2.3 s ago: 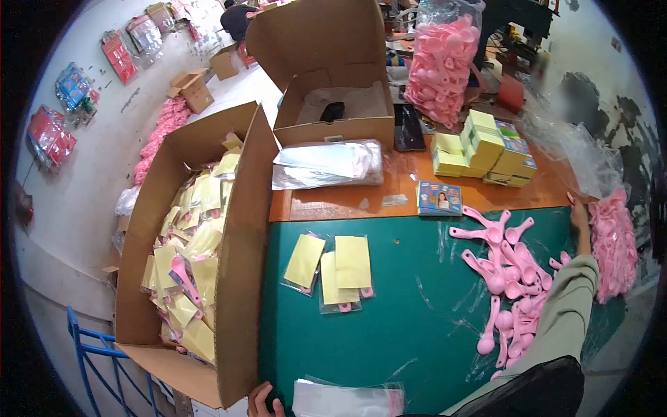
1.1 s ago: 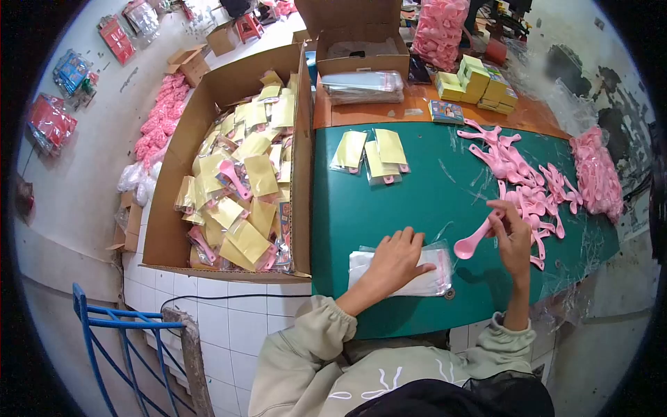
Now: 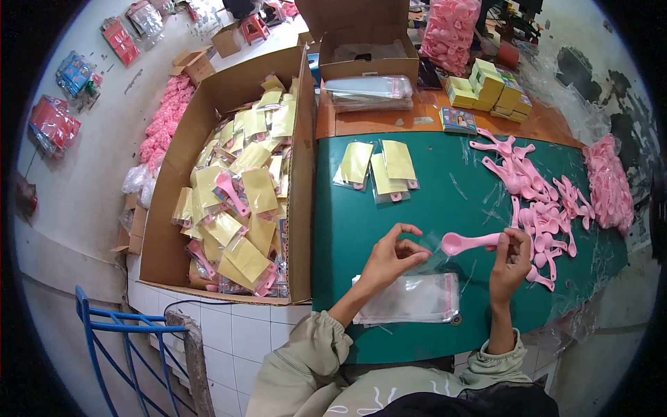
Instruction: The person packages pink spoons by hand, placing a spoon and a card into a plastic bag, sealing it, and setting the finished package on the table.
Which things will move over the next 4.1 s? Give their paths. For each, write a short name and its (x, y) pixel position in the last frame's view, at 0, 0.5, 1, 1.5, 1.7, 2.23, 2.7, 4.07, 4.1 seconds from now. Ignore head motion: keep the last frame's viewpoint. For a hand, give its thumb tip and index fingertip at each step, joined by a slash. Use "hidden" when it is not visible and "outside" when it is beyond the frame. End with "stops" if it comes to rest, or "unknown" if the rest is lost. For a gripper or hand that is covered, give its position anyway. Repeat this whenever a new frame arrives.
pink plastic spoon: (469, 242) (458, 261) (419, 261) (407, 273) (409, 264) (413, 250) (411, 249) (421, 258) (417, 266)
clear plastic bag: (411, 262) (422, 266) (427, 242) (424, 254) (423, 246) (420, 260) (422, 259) (411, 246) (407, 248)
printed card with yellow back: (459, 119) (459, 119) (459, 119) (459, 119) (462, 117) (475, 199) (473, 222) (407, 233) (404, 238)
left hand: (424, 254)/(419, 236) (435, 260)/(436, 240) (432, 224)/(442, 230) (415, 234)/(426, 243) (415, 226)/(428, 227) (425, 221)/(434, 226) (430, 225)/(435, 230) (395, 270)/(383, 239) (392, 271)/(383, 244)
right hand: (504, 235)/(506, 232) (487, 248)/(495, 246) (476, 254)/(455, 236) (470, 113)/(477, 114) (476, 113)/(479, 109) (509, 187)/(506, 181) (503, 203)/(500, 196) (432, 277)/(429, 250) (427, 288)/(423, 261)

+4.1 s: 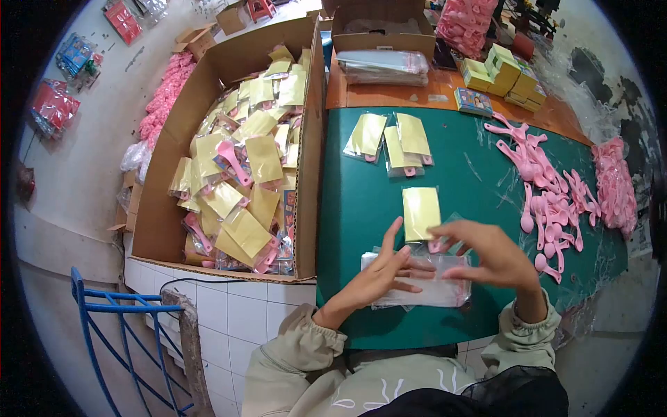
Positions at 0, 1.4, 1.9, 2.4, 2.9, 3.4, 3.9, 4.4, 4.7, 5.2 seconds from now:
pink plastic spoon: (434, 244) (430, 252) (448, 228) (445, 237) (443, 240) (421, 152) stops
clear plastic bag: (423, 224) (420, 234) (430, 216) (426, 216) (423, 217) (402, 135) stops
printed card with yellow back: (421, 214) (420, 220) (429, 206) (425, 210) (423, 212) (401, 131) stops
pink plastic spoon: hidden hidden hidden hidden hidden hidden (547, 192) (494, 197) (481, 205) (470, 220)
left hand: (408, 248)/(397, 220) (405, 263)/(417, 250) (417, 247)/(417, 230) (424, 248)/(418, 240) (423, 246)/(414, 225) (436, 217)/(429, 193) (439, 236)/(441, 223) (448, 227)/(445, 226) (447, 224)/(447, 223) (454, 227)/(458, 220)
right hand: (447, 267)/(443, 238) (571, 178)/(573, 172) (452, 244)/(459, 235) (452, 232)/(456, 230) (449, 232)/(446, 217) (529, 184)/(535, 180) (561, 172)/(562, 164) (525, 184)/(524, 172) (511, 191)/(509, 179) (492, 201)/(492, 187)

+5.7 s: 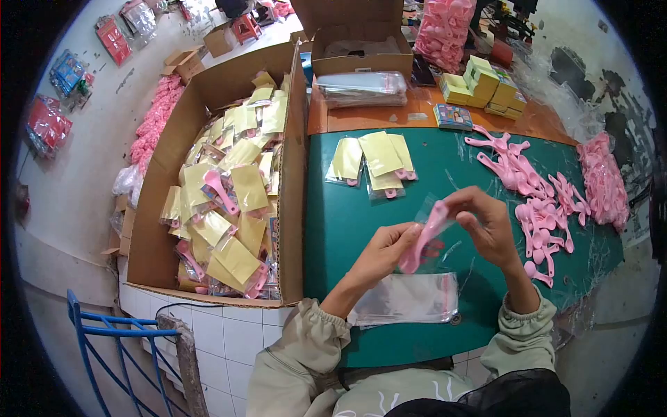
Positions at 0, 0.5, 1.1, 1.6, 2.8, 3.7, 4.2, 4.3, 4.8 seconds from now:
pink plastic spoon: (423, 238) (397, 252) (400, 259) (416, 268) (429, 247) (422, 244) (418, 242) (420, 240) (430, 243)
clear plastic bag: (422, 242) (402, 238) (405, 248) (431, 266) (433, 244) (412, 228) (410, 231) (411, 232) (417, 229)
printed card with yellow back: (453, 116) (453, 116) (458, 175) (482, 248) (428, 238) (411, 217) (409, 216) (410, 217) (415, 217)
left hand: (419, 226)/(435, 230) (397, 210)/(422, 215) (410, 215)/(430, 223) (447, 237)/(450, 251) (403, 248)/(390, 207) (401, 256)/(399, 228) (398, 244)/(409, 232) (400, 243)/(412, 232) (406, 260)/(407, 247)
right hand: (456, 215)/(449, 208) (461, 106)/(474, 110) (489, 162)/(484, 148) (512, 227)/(511, 218) (456, 240)/(462, 236) (409, 281)/(413, 273) (540, 190)/(543, 178) (534, 194)/(538, 177) (439, 252)/(443, 245)

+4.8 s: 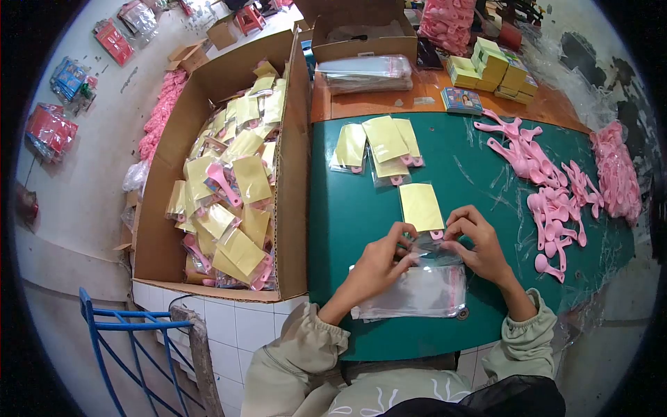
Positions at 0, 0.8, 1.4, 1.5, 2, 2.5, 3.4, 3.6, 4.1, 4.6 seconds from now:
pink plastic spoon: (437, 234) (434, 240) (429, 200) (417, 161) hidden hidden hidden hidden hidden hidden
clear plastic bag: (423, 219) (418, 216) (414, 169) (385, 143) stops
printed card with yellow back: (421, 206) (418, 212) (413, 163) (385, 138) stops
pink plastic spoon: hidden hidden hidden hidden hidden hidden (528, 134) (548, 130) (472, 201) (458, 219)
clear plastic bag: hidden (409, 291) (409, 291) (409, 291) (409, 291) (414, 290) (408, 288) (416, 281) (412, 260) (415, 254)
left hand: (411, 252)/(413, 238) (408, 244)/(400, 230) (401, 211)/(388, 178) (396, 200)/(379, 170) (432, 284)/(439, 259) (433, 279)/(438, 261) (434, 267)/(433, 257) (438, 264)/(436, 252) (429, 249)/(427, 233) (430, 245)/(430, 223)
right hand: (446, 244)/(450, 236) (439, 232)/(444, 227) (439, 196)/(434, 175) (445, 153)/(441, 139) (509, 148)/(504, 143) (527, 149)/(524, 137) (526, 126)/(527, 125) (558, 114)/(559, 119) (499, 178)/(498, 181) (485, 194)/(486, 197)

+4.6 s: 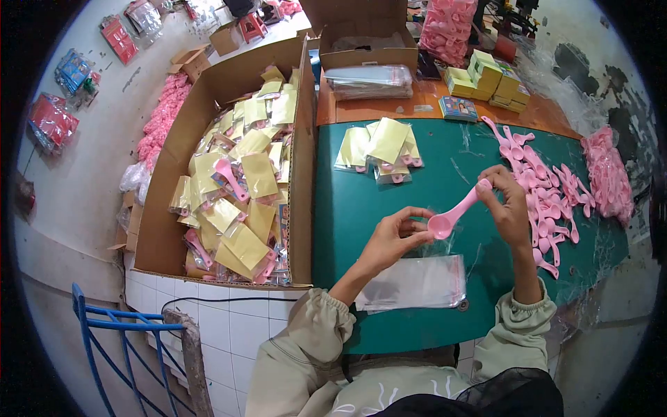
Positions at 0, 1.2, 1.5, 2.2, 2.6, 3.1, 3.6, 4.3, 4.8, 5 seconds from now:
pink plastic spoon: (457, 210) (456, 214) (439, 238) (417, 209) (414, 227) (410, 252) (411, 270) (412, 293) (419, 296) (421, 298)
clear plastic bag: (419, 242) (419, 244) (428, 250) (419, 199) (432, 225) (418, 237) (426, 267) (418, 276) (419, 280) (422, 285)
printed card with yellow back: (459, 107) (459, 107) (459, 107) (459, 107) (459, 107) (461, 140) (447, 262) (427, 278) (422, 279) (421, 280)
left hand: (431, 235)/(431, 216) (429, 235)/(431, 222) (435, 234)/(439, 217) (400, 174)/(416, 184) (430, 211)/(438, 207) (410, 214)/(425, 214) (428, 256)/(433, 251) (391, 292)/(382, 243) (395, 294)/(380, 242) (392, 291)/(368, 237)
right hand: (481, 186)/(482, 189) (481, 190)/(481, 194) (457, 216)/(460, 210) (466, 115)/(448, 128) (467, 103)/(479, 105) (481, 126)/(476, 124) (470, 257)/(472, 245) (448, 287)/(463, 279) (445, 284)/(452, 283) (447, 286)/(449, 282)

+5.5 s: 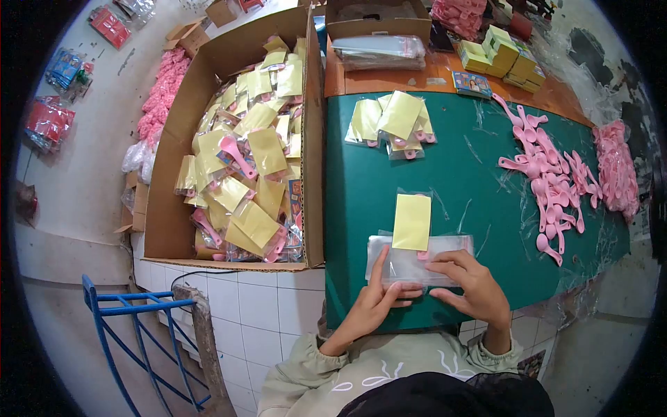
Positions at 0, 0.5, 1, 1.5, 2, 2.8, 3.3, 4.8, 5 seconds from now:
pink plastic spoon: (423, 254) (421, 259) (418, 264) (430, 260) (426, 274) (424, 274) (442, 128) stops
clear plastic bag: (411, 237) (410, 240) (409, 243) (416, 249) (410, 255) (405, 248) (433, 108) stops
printed card with yellow back: (412, 222) (411, 227) (409, 231) (414, 229) (408, 243) (404, 245) (432, 104) stops
clear plastic bag: hidden hidden hidden (444, 249) (444, 249) (444, 249) (444, 249) (428, 244) (428, 245)
left hand: (397, 282)/(387, 248) (389, 286)/(387, 249) (393, 269)/(396, 240) (404, 275)/(421, 265) (392, 288)/(397, 277) (393, 283)/(390, 270) (408, 204)/(404, 167) (441, 237)/(440, 213) (441, 238)/(441, 212)
right hand: (433, 296)/(430, 265) (402, 298)/(408, 288) (425, 320)/(428, 310) (496, 237)/(501, 206) (429, 283)/(430, 275) (430, 269)/(432, 257) (493, 226)/(498, 196) (513, 215)/(521, 209) (509, 217)/(519, 212)

